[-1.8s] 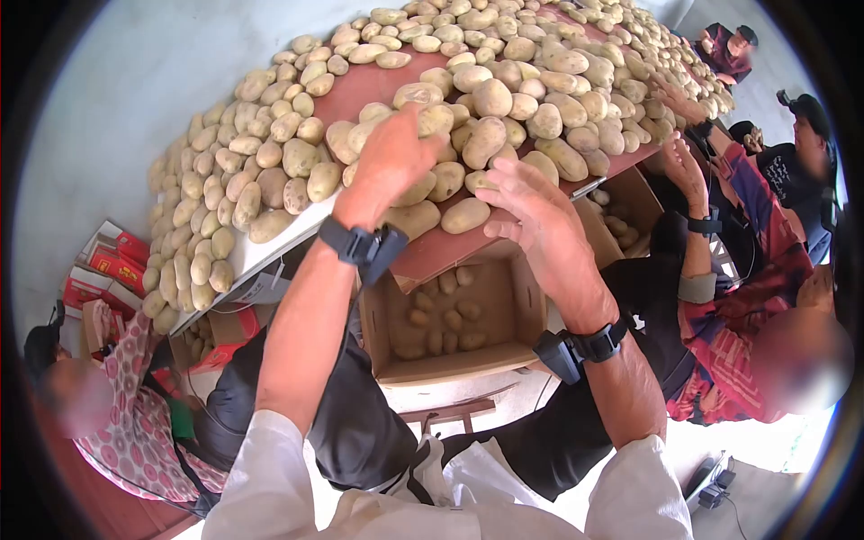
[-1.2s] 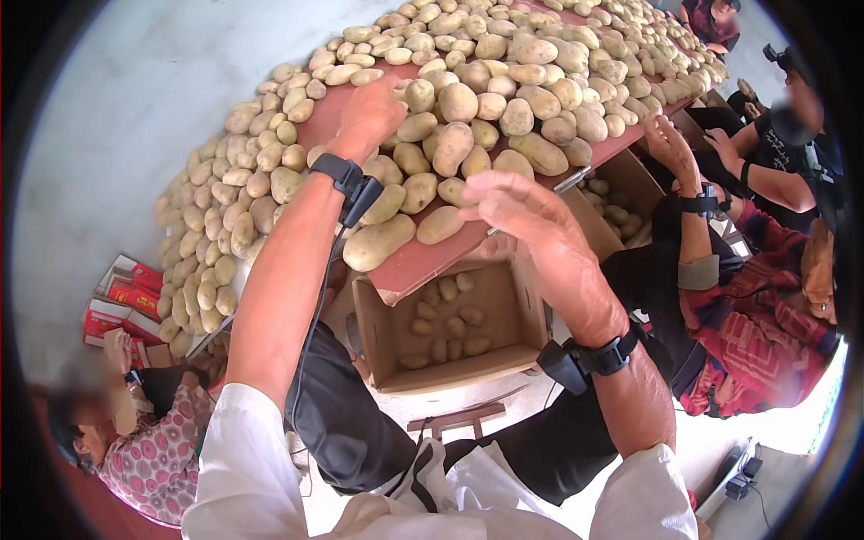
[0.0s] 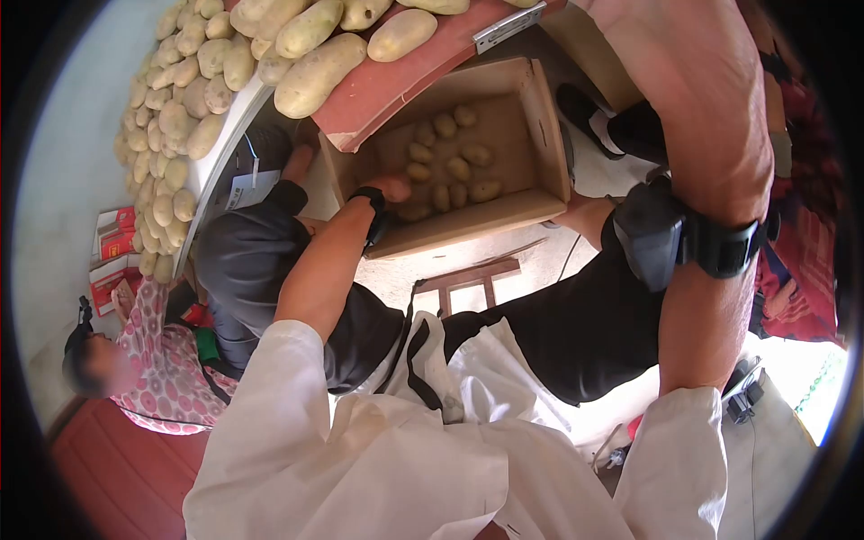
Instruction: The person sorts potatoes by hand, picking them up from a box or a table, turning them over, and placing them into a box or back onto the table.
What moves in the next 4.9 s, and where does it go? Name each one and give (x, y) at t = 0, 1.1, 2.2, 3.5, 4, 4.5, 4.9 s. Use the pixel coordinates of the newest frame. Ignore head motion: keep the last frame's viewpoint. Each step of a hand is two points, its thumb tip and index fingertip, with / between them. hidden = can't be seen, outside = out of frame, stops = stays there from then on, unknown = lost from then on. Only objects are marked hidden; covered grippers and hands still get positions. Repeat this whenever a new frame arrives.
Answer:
pale oblong potato: (413, 211) (417, 204) (439, 61) outside hidden hidden hidden
left hand: (407, 191)/(403, 192) (423, 213)/(419, 207) (465, 55)/(448, 46) outside (409, 175)/(407, 178) (404, 191)/(407, 187) (443, 203)/(453, 181)

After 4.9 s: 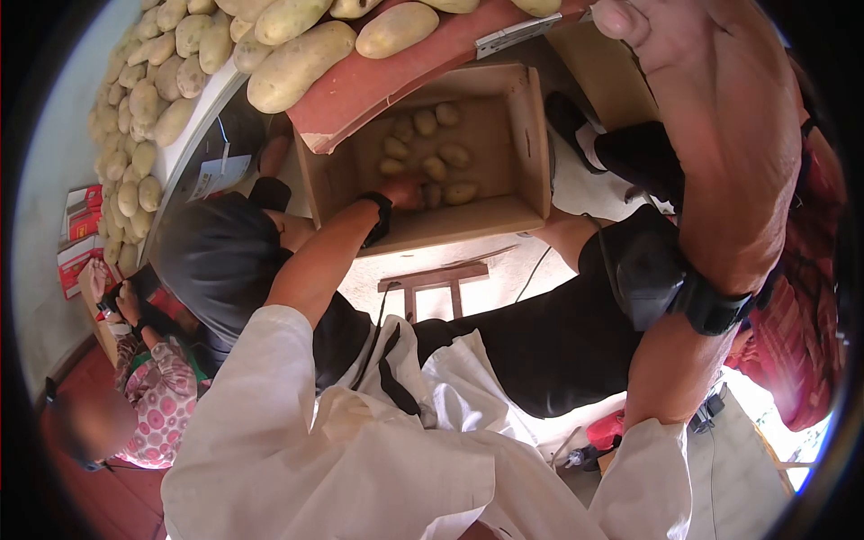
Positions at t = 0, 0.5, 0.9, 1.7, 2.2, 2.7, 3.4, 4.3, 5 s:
tan oval potato: (416, 198) (415, 203) (416, 203) (416, 205) (427, 194) (447, 197) (437, 160) (381, 79) (410, 5)
tan oblong potato: (433, 194) (433, 194) (434, 196) (436, 192) (456, 177) (464, 153) outside hidden hidden
left hand: (419, 200)/(431, 178) (422, 195)/(430, 182) (426, 199)/(429, 181) (433, 200)/(437, 177) (459, 178)/(459, 174) (467, 125)/(493, 154) (421, 128)/(476, 125) (362, 79)/(426, 46) (414, 109)/(403, 55)
right hand: outside outside outside outside (507, 123)/(502, 109) (481, 175)/(471, 129) outside (405, 50)/(420, 48) outside

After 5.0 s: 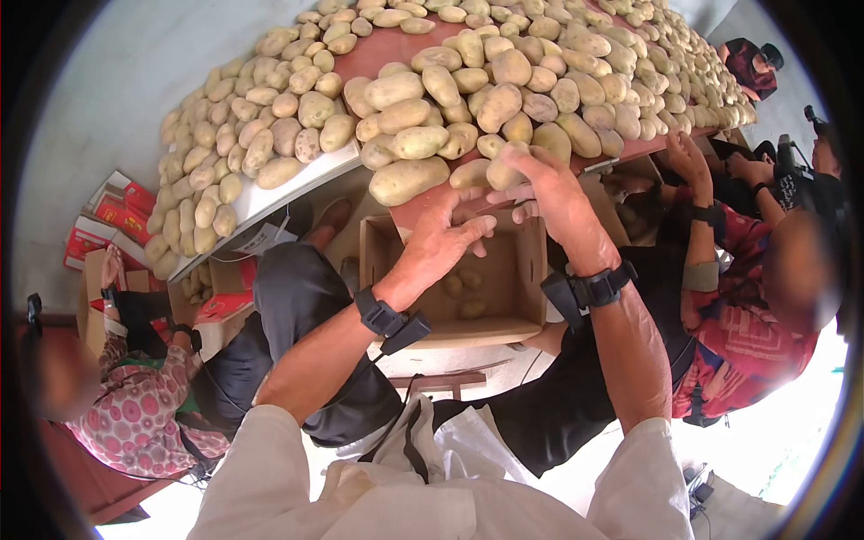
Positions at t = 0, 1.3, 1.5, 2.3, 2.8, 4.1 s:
left hand: (492, 223)/(485, 191) (461, 203)/(464, 200) (459, 203)/(465, 206) (408, 282)/(404, 279) (448, 291)/(449, 284) (484, 312)/(481, 305)
right hand: (509, 154)/(501, 158) (519, 190)/(508, 193) (518, 240)/(510, 240) (546, 230)/(541, 219) (554, 235)/(553, 219) (569, 244)/(564, 235)

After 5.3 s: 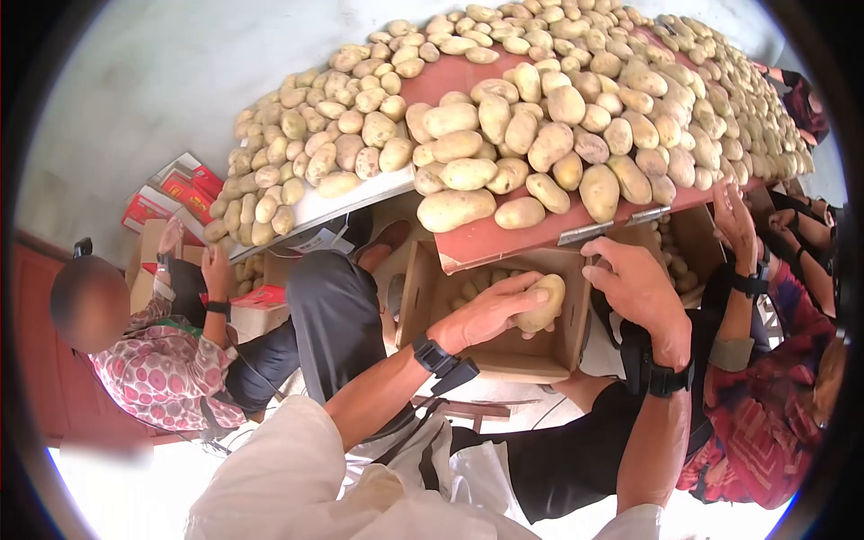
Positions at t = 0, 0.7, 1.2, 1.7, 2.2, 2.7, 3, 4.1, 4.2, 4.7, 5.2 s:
plump yellow potato: (540, 302) (378, 135) (377, 128) hidden hidden hidden hidden hidden hidden hidden hidden
small yellow oval potato: (495, 317) (495, 317) (495, 317) (495, 317) (495, 317) hidden hidden hidden hidden (478, 347) (493, 333)
pale elongated potato: (514, 314) (514, 314) (514, 314) (514, 314) (514, 314) (514, 314) (516, 315) (505, 342) (506, 344) (497, 343) (523, 324)
left hand: (545, 290)/(558, 295) (383, 133)/(386, 129) (391, 129)/(385, 121) (467, 274)/(480, 270) (476, 331)/(477, 325) (498, 321)/(502, 309) (503, 319)/(515, 307) (503, 353)/(507, 337) (502, 352)/(507, 336) (490, 343)/(491, 334) (515, 326)/(508, 316)
right hand: (592, 270)/(592, 255) (578, 274)/(579, 257) (569, 271)/(569, 250) (577, 262)/(576, 240) (576, 268)/(575, 250) (603, 287)/(600, 267) (603, 295)/(599, 275) (596, 298)/(592, 277) (596, 297)/(593, 276) (592, 294)/(590, 277) (571, 325)/(571, 311)

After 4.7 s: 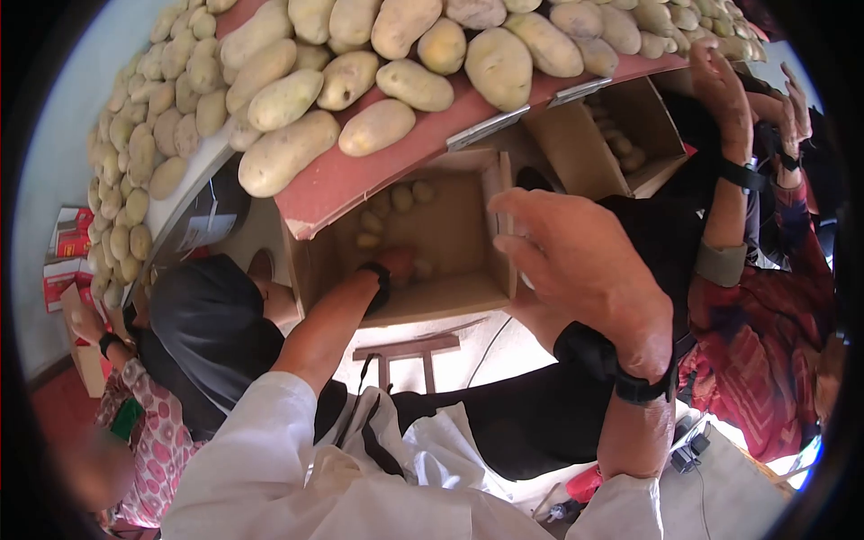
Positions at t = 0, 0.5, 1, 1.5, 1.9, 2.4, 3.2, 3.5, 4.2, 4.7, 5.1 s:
small yellow oval potato: (402, 277) (408, 273) (425, 314) (432, 320) (408, 335) (354, 347) (124, 123) (144, 109) (138, 116) (155, 95) (129, 106)
pale elongated potato: (421, 269) (439, 254) (456, 290) (494, 290) (499, 263) (501, 234) (448, 155) (409, 151) (425, 116) (406, 120) (318, 82)
left hand: (413, 270)/(413, 257) (430, 259)/(422, 241) (448, 267)/(471, 261) (441, 284)/(466, 283) (443, 316)/(452, 302) (420, 307)/(415, 318) (143, 106)/(149, 97) (173, 100)/(144, 93) (166, 121)/(147, 113) (168, 97)/(155, 83) (191, 75)/(189, 44)
right hand: (514, 242)/(509, 209) (493, 275)/(490, 251) (466, 308)/(457, 258) (486, 284)/(485, 241) (495, 267)/(474, 199) (506, 119)/(469, 141) (455, 39)/(424, 68) (414, 40)/(391, 71) (445, 11)/(400, 55) outside/(393, 40) outside/(326, 29)

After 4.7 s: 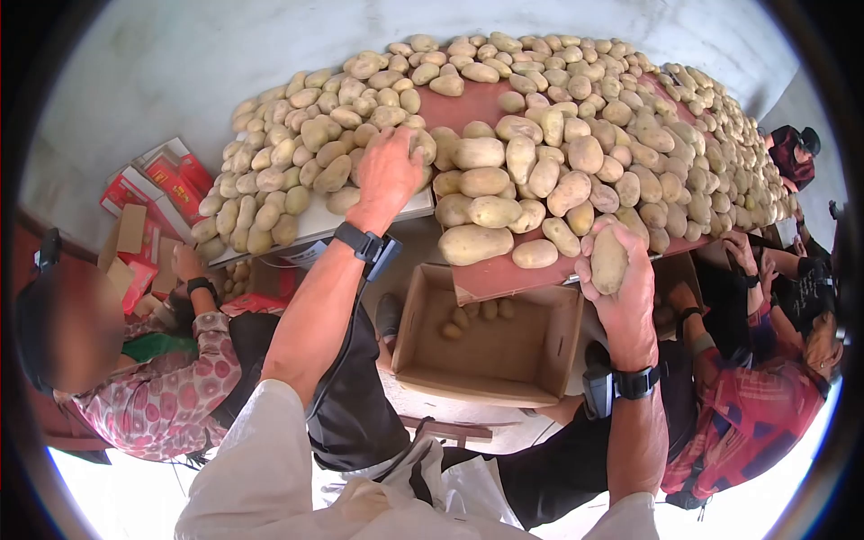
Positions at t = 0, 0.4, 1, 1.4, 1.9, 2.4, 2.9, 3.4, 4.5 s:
pale elongated potato: (609, 261) (579, 232) (535, 183) (522, 173) (513, 160) (423, 110) hidden hidden hidden
left hand: (419, 153)/(410, 133) (500, 174)/(499, 153) (538, 214)/(531, 161) (531, 198)/(521, 162) (526, 177)/(517, 174) (419, 108)/(431, 114) (405, 121)/(418, 121) (398, 134)/(417, 133) (384, 150)/(408, 137)
right hand: (625, 224)/(602, 227) (599, 195)/(570, 202) (610, 177)/(557, 171) (615, 181)/(562, 172) (601, 184)/(553, 173) (590, 189)/(546, 181) (598, 203)/(559, 199) (537, 346)/(534, 360) (462, 334)/(457, 323)

